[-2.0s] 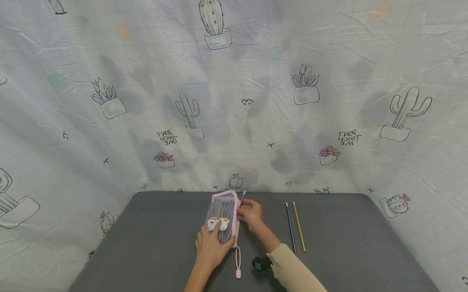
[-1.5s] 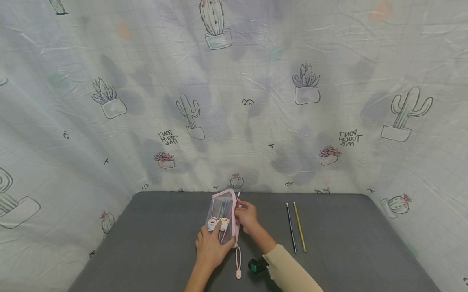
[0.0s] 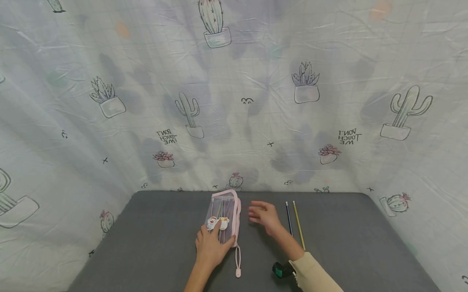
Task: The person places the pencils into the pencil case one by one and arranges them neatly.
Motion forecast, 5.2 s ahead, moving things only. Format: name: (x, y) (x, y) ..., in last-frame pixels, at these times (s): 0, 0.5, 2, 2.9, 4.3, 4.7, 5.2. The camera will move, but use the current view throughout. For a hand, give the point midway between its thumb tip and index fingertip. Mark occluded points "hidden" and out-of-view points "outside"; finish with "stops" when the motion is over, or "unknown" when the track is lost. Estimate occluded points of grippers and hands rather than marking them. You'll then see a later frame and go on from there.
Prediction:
black pencil: (290, 226) hidden (289, 228) (285, 229) (281, 227) (277, 227) (270, 227)
right hand: (250, 208) (266, 207) (285, 216) (282, 219) (278, 217) (275, 216) (269, 216)

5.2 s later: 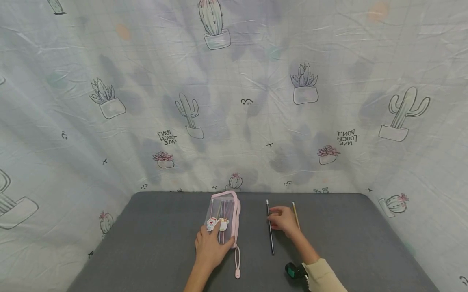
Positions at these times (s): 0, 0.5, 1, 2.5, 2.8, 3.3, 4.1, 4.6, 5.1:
black pencil: (270, 227) (262, 226) (252, 224) (236, 212) (234, 213) hidden hidden hidden hidden
right hand: (268, 217) (260, 215) (249, 212) (236, 206) (233, 208) (230, 209) (247, 211) (260, 211) (274, 210)

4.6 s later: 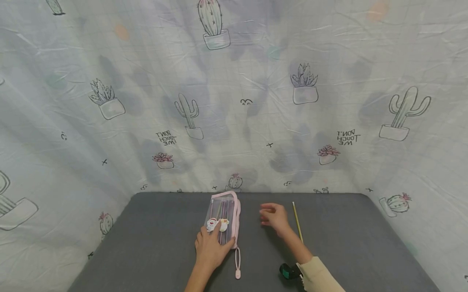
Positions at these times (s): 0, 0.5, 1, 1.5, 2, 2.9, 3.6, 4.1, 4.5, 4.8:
yellow pencil: (298, 226) (298, 226) (298, 226) (298, 226) (298, 227) (300, 227) (292, 226) (285, 225) (279, 225) (272, 223)
right hand: (260, 212) (275, 210) (290, 210) (297, 214) (296, 220) (297, 219) (292, 216) (284, 216) (277, 215) (270, 213)

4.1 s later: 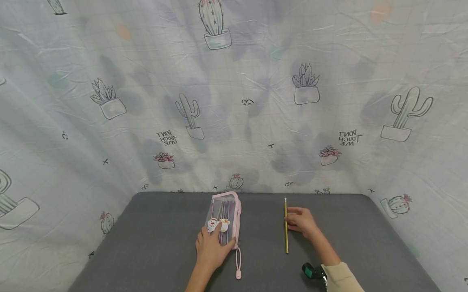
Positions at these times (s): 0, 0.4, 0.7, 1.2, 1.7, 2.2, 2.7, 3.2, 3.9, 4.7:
yellow pencil: (286, 225) (279, 225) (273, 224) (263, 222) (253, 220) (245, 219) (241, 217) (237, 215) hidden hidden
right hand: (285, 216) (278, 215) (271, 214) (261, 211) (251, 209) (243, 208) (241, 206) (236, 209) (233, 211) (246, 210)

